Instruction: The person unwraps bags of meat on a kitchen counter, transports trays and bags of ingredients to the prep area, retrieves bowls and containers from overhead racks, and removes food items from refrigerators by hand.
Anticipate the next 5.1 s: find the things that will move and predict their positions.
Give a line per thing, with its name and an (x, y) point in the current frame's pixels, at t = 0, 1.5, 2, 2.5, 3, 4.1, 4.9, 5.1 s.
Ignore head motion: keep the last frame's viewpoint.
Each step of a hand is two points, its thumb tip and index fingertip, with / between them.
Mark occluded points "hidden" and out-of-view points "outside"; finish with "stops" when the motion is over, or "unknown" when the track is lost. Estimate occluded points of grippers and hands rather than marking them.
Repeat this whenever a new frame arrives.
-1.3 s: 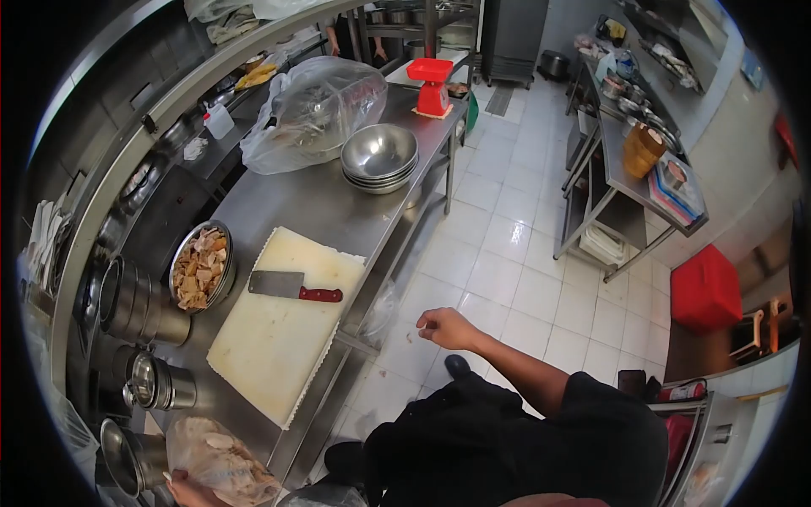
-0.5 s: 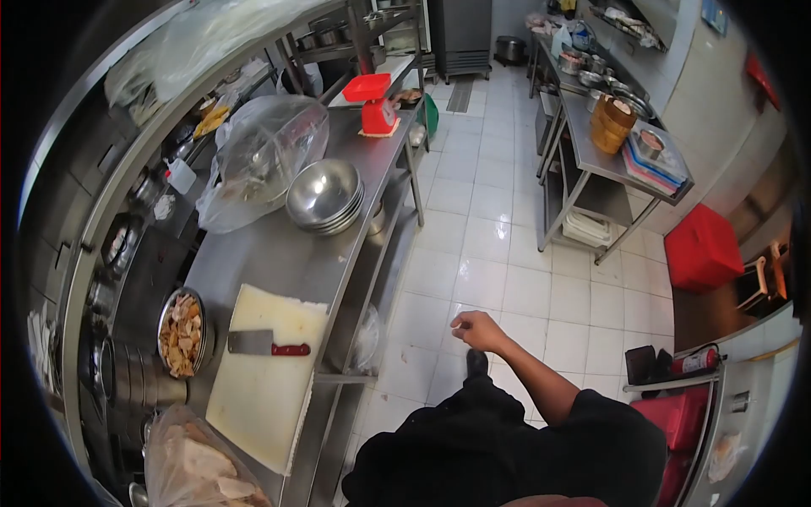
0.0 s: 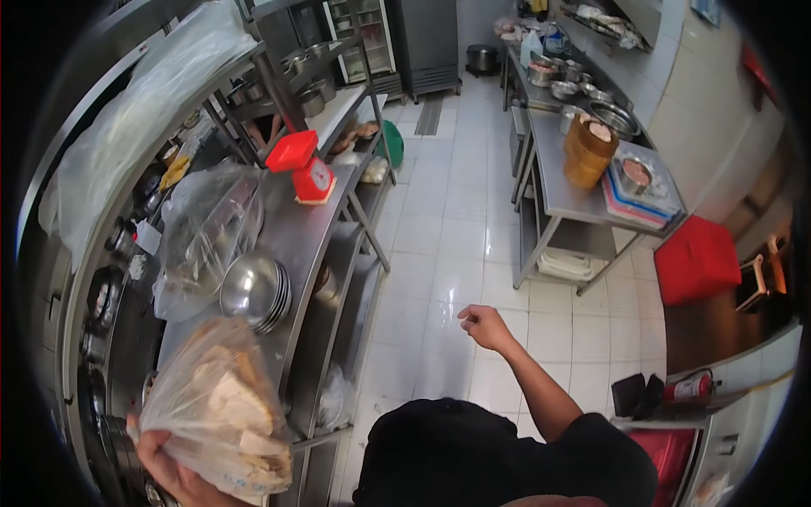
clear plastic bag of cooked meat pieces: (222, 408) (408, 73) (435, 44) (438, 33) (456, 23) (506, 22) (539, 43) (533, 40)
left hand: (157, 434)/(139, 408) (404, 40)/(399, 37) (430, 22)/(428, 19) (437, 14)/(435, 11) (454, 6)/(451, 3) (501, 3)/(501, 1) (527, 13)/(530, 13) (524, 11)/(526, 10)
right hand: (463, 323)/(460, 317) (478, 90)/(478, 90) (500, 97)/(501, 98) (497, 41)/(498, 42) (549, 50)/(553, 53) (566, 62)/(565, 66) (526, 24)/(528, 29) (521, 21)/(523, 24)

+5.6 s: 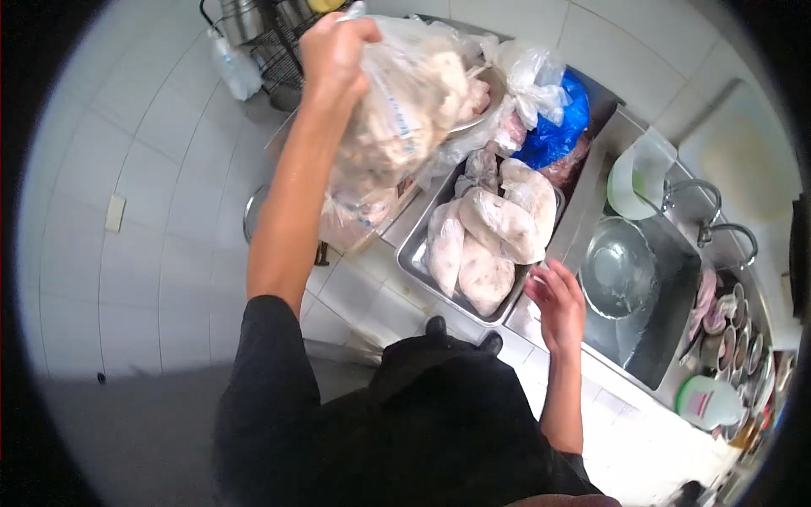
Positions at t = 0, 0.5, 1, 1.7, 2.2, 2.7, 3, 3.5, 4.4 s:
clear plastic bag of cooked meat pieces: (395, 108) (427, 130) (587, 149) (541, 175) stops
steel tray of bagged raw meat: (482, 236) (482, 236) (482, 236) (485, 237) (451, 276) (443, 283) (444, 283) (447, 329) (617, 425)
left hand: (380, 32)/(371, 19) (407, 34)/(400, 21) (612, 101)/(601, 82) (451, 292)/(437, 287) (410, 329)/(401, 325) (390, 339)/(387, 341) (369, 327)/(383, 318) (331, 356)/(343, 349) (597, 359)/(590, 368)
right hand: (552, 273)/(548, 261) (550, 281)/(553, 267) (615, 158)/(616, 143) (564, 219)/(575, 215) (534, 236)/(541, 225) (499, 228)/(504, 219) (493, 233)/(500, 225) (521, 280)/(527, 281) (629, 458)/(630, 459)

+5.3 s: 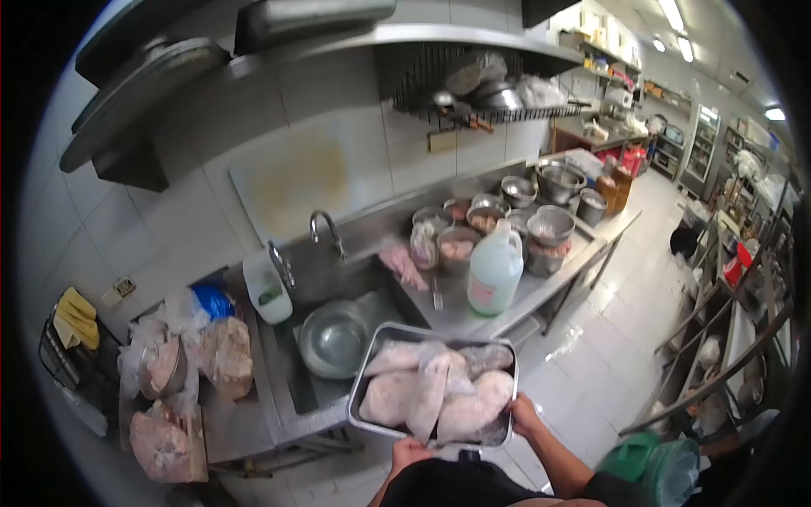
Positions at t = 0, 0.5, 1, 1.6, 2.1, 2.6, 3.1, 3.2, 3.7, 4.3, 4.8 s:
steel tray of bagged raw meat: (435, 387) (432, 390) (434, 394) (458, 367) (603, 226) (600, 38) (499, 14) (481, 12) hidden hidden hidden
left hand: (418, 441)/(428, 434) (395, 423)/(405, 414) (402, 429)/(412, 419) (402, 397)/(420, 389) (502, 182)/(541, 202) outside/(548, 12) outside outside/(417, 16) (392, 166)/(388, 168) (305, 402)/(303, 400) (331, 382)/(332, 383)
right hand: (504, 408)/(498, 393) (504, 408)/(497, 396) (512, 395)/(488, 392) (559, 376)/(535, 361) (721, 269)/(699, 242) (700, 76)/(669, 72) outside/(535, 2) (519, 8)/(507, 13) (460, 80)/(457, 76) (397, 318)/(388, 311) (379, 331)/(383, 331)

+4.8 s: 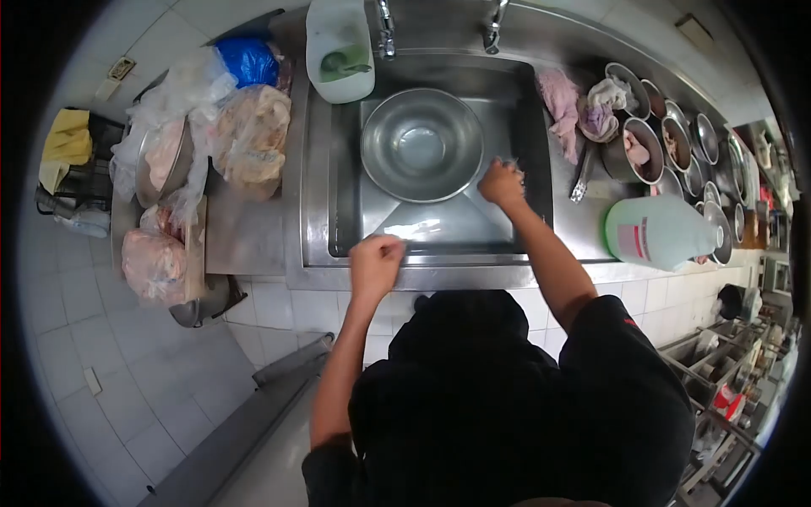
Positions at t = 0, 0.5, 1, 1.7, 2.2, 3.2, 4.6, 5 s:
left hand: (400, 245)/(399, 244) (388, 210)/(387, 186) (223, 463)/(218, 465) (320, 389)/(315, 381) (454, 355)/(447, 347) (565, 333)/(561, 327) unknown
right hand: (487, 174)/(489, 172) (460, 160)/(450, 149) (496, 197)/(492, 190) (606, 351)/(605, 343) (611, 339)/(609, 331) (615, 368)/(614, 361) unknown

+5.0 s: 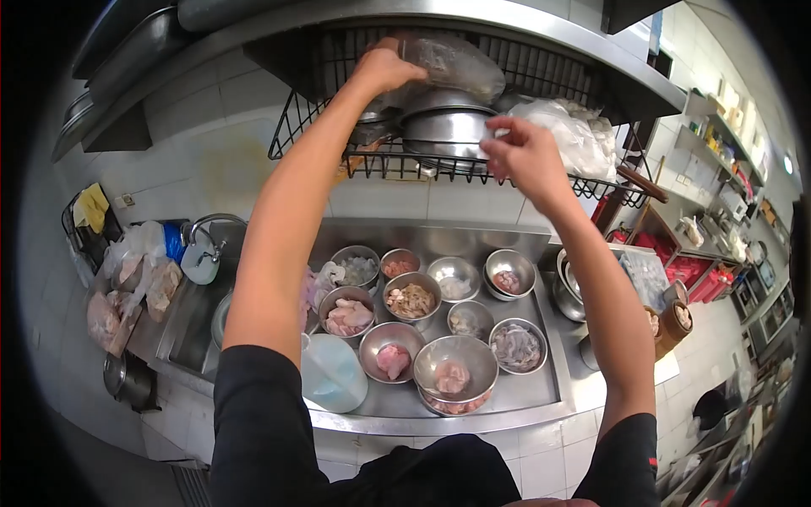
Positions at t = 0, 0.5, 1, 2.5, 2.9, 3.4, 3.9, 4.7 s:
plastic-wrapped clear food container: (450, 68) (438, 69) (399, 70) outside outside outside (158, 461) (162, 416)
left hand: (424, 76)/(401, 46) (379, 43)/(390, 57) (352, 66)/(381, 67) outside/(221, 503) outside outside (163, 478)/(163, 461) (135, 395)/(151, 388)
right hand: (485, 143)/(488, 135) (437, 38)/(457, 36) (419, 45)/(427, 44) outside outside outside (135, 438)/(126, 439) (164, 411)/(165, 405)

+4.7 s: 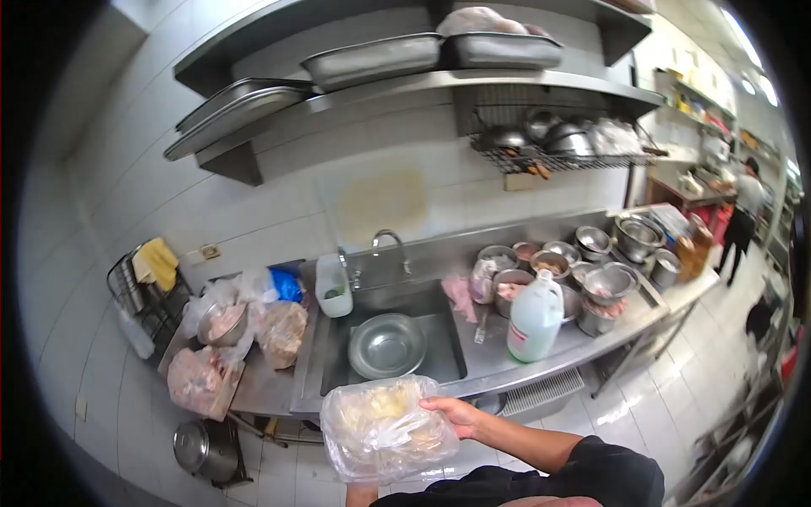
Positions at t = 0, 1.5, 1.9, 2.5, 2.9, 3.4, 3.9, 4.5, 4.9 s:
plastic-wrapped clear food container: (387, 428) hidden (605, 62) (618, 83) stops

